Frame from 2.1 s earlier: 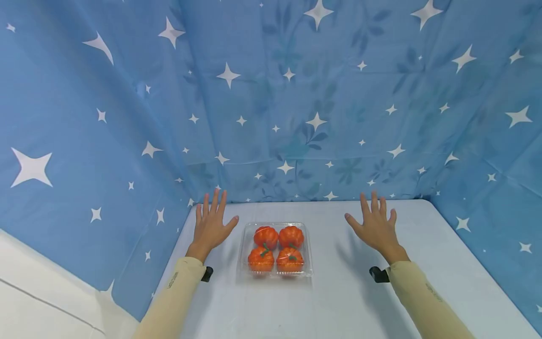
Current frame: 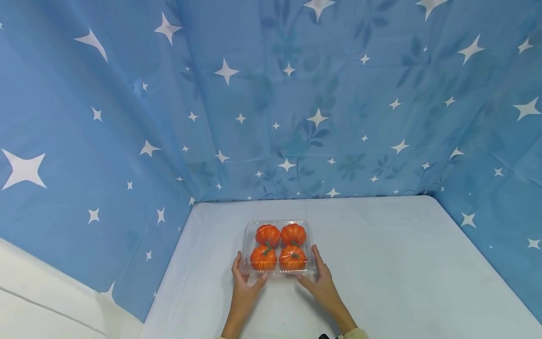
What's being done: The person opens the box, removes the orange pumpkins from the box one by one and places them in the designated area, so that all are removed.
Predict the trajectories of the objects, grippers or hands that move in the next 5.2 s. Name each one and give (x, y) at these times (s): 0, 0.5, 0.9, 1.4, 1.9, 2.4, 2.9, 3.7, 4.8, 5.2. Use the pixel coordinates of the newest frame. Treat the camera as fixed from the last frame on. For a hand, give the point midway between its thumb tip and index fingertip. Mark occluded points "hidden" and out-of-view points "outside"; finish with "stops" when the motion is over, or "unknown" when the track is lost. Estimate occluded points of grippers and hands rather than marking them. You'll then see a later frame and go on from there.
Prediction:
left hand: (256, 263) (255, 263) (253, 263) (255, 264) (253, 263) (246, 265) (247, 265) (246, 258) (261, 261) (260, 261)
right hand: (309, 262) (306, 262) (306, 262) (306, 262) (306, 262) (306, 261) (313, 261) (315, 258) (318, 195) (316, 203)

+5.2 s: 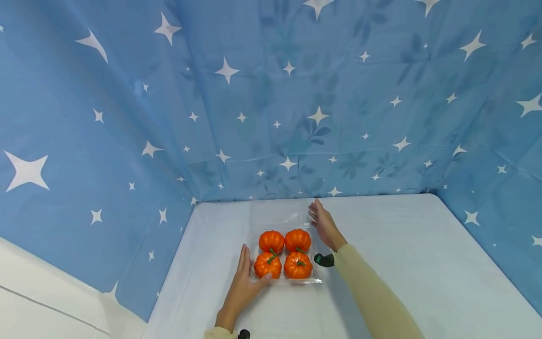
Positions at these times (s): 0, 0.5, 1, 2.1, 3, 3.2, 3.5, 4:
small orange pumpkin: (297, 241) (297, 241) (297, 241) (297, 238) (315, 227) (325, 228) (333, 228) (329, 234)
right hand: (318, 202) (317, 205) (295, 225) (298, 236) (321, 222) (332, 223) (341, 223) (340, 231)

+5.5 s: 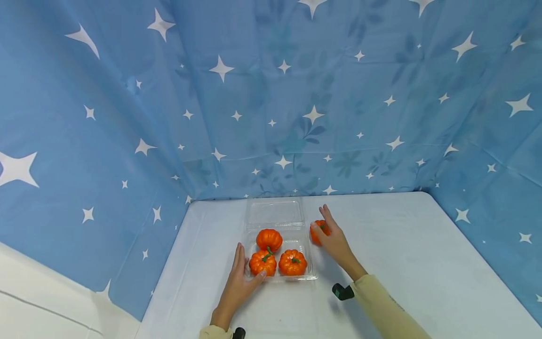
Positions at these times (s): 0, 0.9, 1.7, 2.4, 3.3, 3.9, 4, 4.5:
small orange pumpkin: (292, 263) (291, 263) (290, 263) (293, 254) (319, 250) (331, 253) (331, 255) (328, 261)
right hand: (321, 215) (286, 256) (288, 263) (293, 251) (318, 246) (330, 248) (331, 250) (328, 255)

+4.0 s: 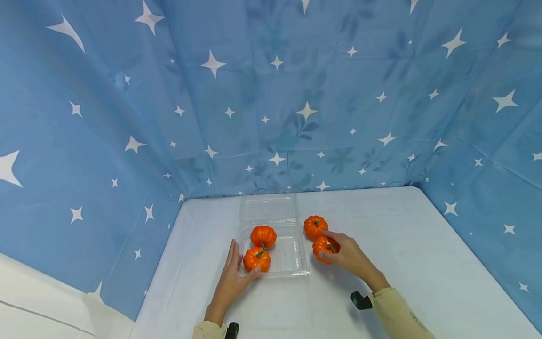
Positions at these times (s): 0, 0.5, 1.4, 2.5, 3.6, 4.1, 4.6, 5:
small orange pumpkin: (263, 237) (263, 237) (263, 237) (263, 237) (262, 235) (266, 228) (281, 223) (296, 215)
right hand: (325, 245) (322, 250) (318, 235) (270, 230) (266, 236) (272, 225) (290, 217) (309, 209)

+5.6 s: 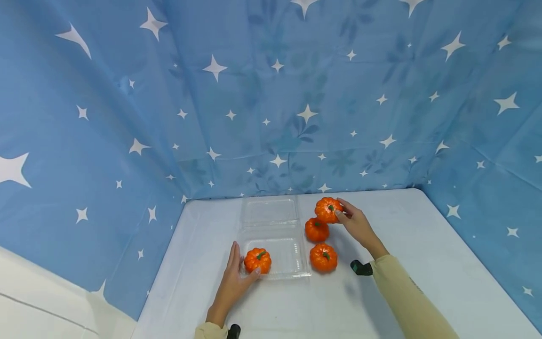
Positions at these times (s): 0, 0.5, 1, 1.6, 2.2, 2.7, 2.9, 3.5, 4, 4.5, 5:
small orange pumpkin: (328, 210) (343, 216) (346, 227) stops
right hand: (341, 205) (356, 213) (360, 224) (359, 223) (360, 220) (353, 204) (345, 201) (317, 206) (299, 217) (280, 233) (264, 246)

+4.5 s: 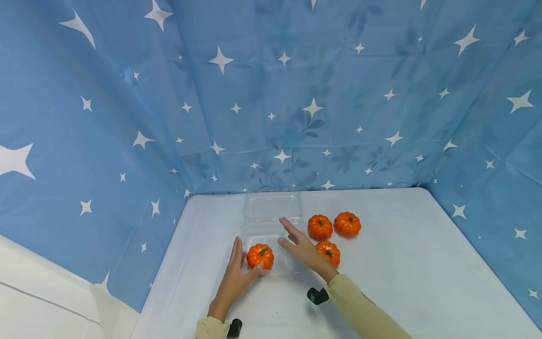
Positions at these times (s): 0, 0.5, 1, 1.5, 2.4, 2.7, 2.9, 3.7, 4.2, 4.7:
small orange pumpkin: (260, 257) (260, 257) (260, 257) (260, 258) (267, 247) (272, 244) (276, 242) (298, 235) (314, 233) (334, 236)
right hand: (283, 229) (266, 242) (262, 253) (263, 255) (270, 243) (276, 240) (280, 239) (303, 232) (321, 230) (343, 233)

